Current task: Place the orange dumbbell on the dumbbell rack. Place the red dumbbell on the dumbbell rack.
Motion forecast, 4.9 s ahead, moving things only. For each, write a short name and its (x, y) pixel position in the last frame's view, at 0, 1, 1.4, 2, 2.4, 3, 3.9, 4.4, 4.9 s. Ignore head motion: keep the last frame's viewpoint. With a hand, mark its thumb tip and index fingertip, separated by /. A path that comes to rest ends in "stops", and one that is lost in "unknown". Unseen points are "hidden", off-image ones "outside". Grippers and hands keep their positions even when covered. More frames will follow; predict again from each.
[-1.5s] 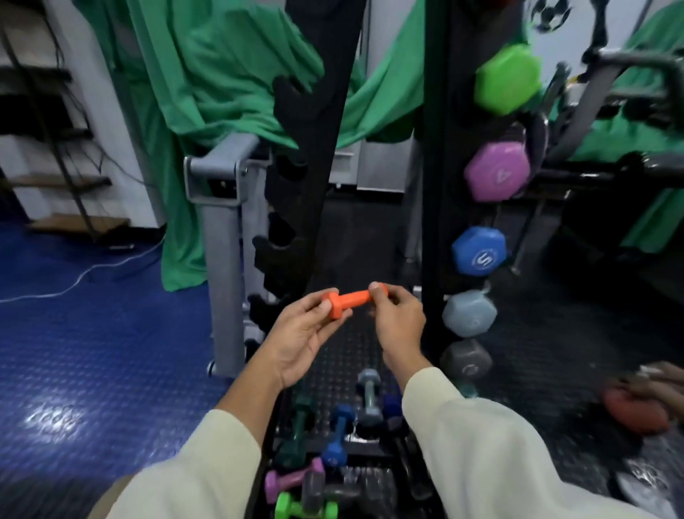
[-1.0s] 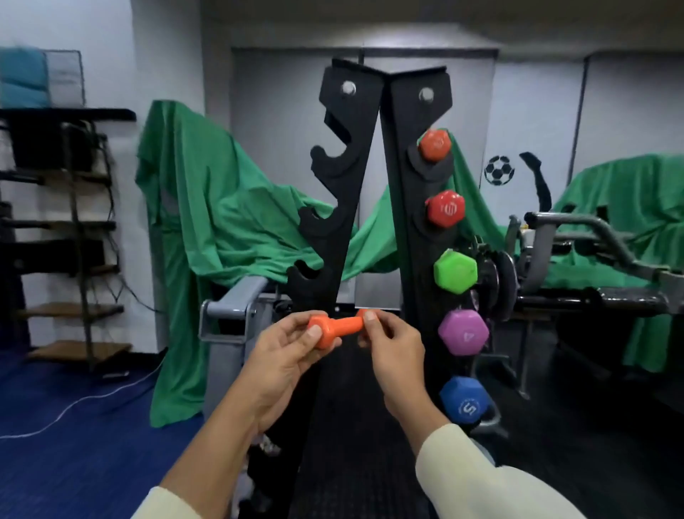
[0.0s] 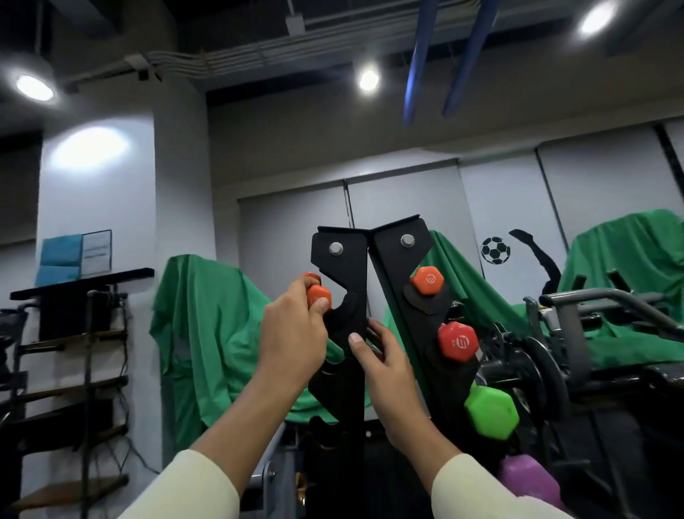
left hand: (322, 294)/(315, 275) (330, 296)/(328, 288) (333, 317)/(307, 272) (336, 312)/(324, 278) (334, 322)/(314, 269) (337, 429)/(309, 373) outside unknown
right hand: (349, 334)/(362, 318) (349, 334)/(360, 307) (350, 335)/(362, 305) (348, 340)/(362, 307) (343, 340)/(362, 307) (351, 418)/(375, 374) outside outside outside

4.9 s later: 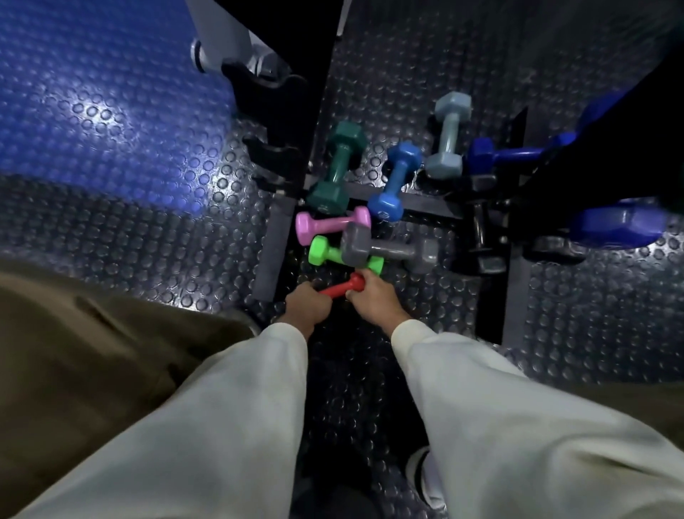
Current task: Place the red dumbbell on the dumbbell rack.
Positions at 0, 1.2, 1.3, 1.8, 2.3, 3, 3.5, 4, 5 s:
red dumbbell: (338, 290) (568, 43) hidden hidden hidden hidden hidden hidden hidden
left hand: (331, 302)/(324, 292) (454, 83)/(422, 14) outside unknown
right hand: (349, 294)/(357, 273) (583, 64)/(605, 29) outside unknown

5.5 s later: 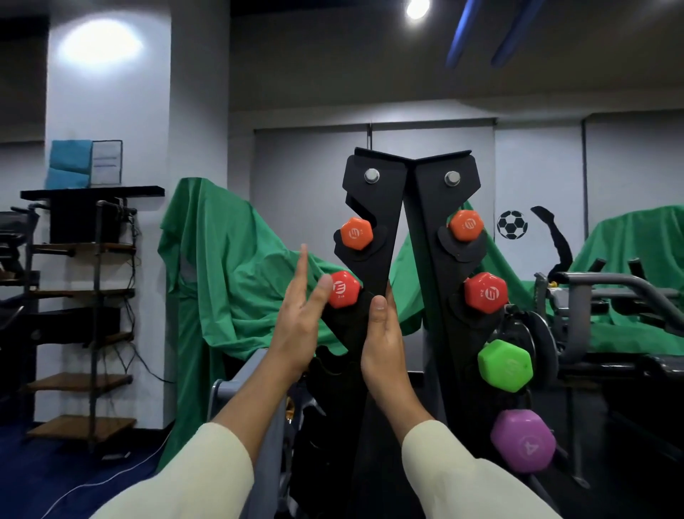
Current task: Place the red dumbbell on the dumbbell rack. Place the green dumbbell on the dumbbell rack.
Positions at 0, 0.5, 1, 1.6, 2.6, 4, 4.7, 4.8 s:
left hand: (334, 276)/(310, 243) (356, 286)/(357, 282) (357, 290)/(360, 289) (352, 288)/(359, 292) (318, 293)/(308, 270) outside outside outside
right hand: (378, 294)/(379, 278) (377, 295)/(379, 279) (378, 295)/(380, 279) (376, 294)/(380, 277) (378, 299)/(394, 286) outside outside outside

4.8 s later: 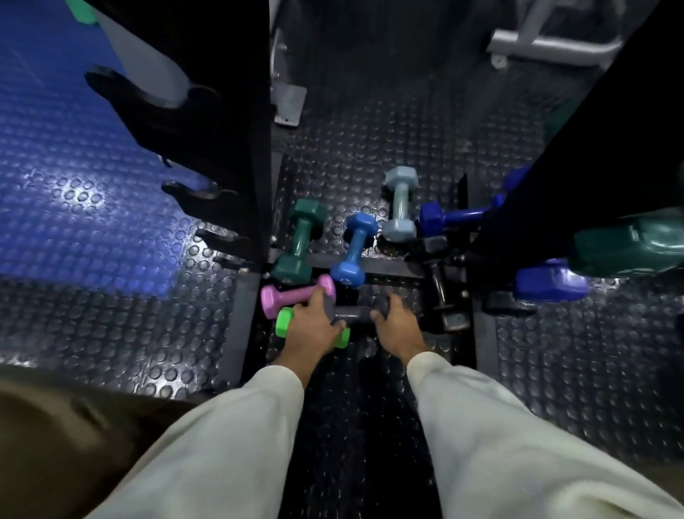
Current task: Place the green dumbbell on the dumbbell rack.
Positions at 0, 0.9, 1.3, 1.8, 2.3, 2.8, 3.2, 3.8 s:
bright green dumbbell: (312, 329) (312, 329) (318, 327) (316, 325) (322, 304) (366, 232) (447, 6) hidden
dark gray dumbbell: (353, 314) (401, 339) (400, 346) (400, 346) (400, 346) (400, 346) (400, 346) hidden
left hand: (344, 323)/(321, 289) (373, 336)/(369, 300) (298, 333)/(295, 299) (304, 342)/(300, 311) (292, 323)/(301, 300) (323, 270)/(301, 227) (352, 61)/outside unknown
right hand: (373, 313)/(387, 295) (412, 362)/(432, 359) (348, 325)/(354, 307) (332, 337)/(337, 314) (344, 316)/(345, 295) (404, 248)/(409, 216) (608, 6)/outside unknown

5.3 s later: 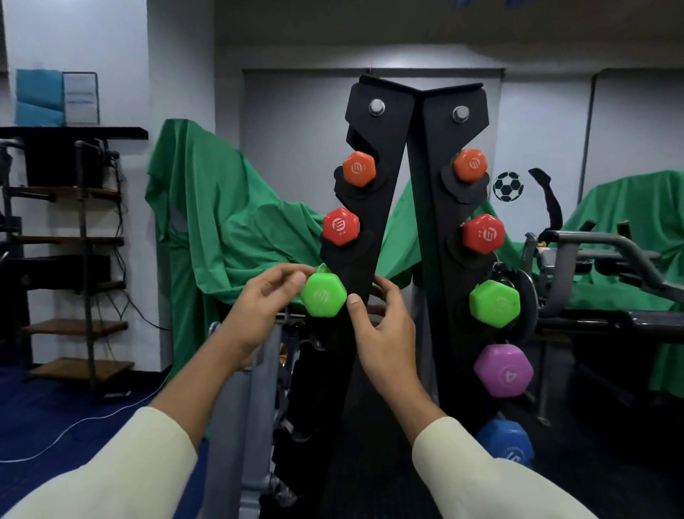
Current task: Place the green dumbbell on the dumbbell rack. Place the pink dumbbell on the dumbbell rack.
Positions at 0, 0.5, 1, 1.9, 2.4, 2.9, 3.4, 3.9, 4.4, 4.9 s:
left hand: (304, 273)/(313, 272) (311, 260)/(328, 265) (312, 259)/(329, 265) (340, 308)/(308, 269) (345, 312)/(308, 266) (317, 362)/(293, 293) (324, 470)/(308, 407) outside outside outside
right hand: (355, 294)/(371, 272) (317, 318)/(322, 274) (311, 314)/(325, 272) (370, 264)/(347, 274) (368, 269)/(347, 276) (350, 325)/(371, 289) (366, 442)/(377, 400) outside outside outside

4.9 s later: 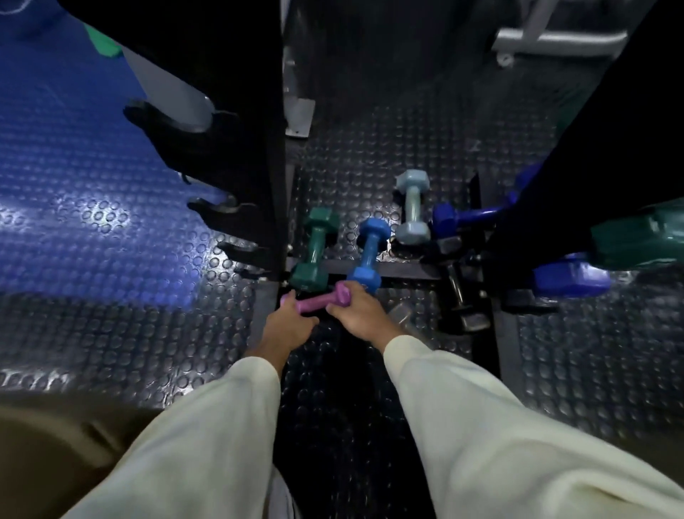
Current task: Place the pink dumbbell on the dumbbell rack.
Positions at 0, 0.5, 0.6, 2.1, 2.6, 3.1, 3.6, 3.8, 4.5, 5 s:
right hand: (331, 309)/(340, 292) (335, 315)/(341, 286) (338, 323)/(347, 295) unknown

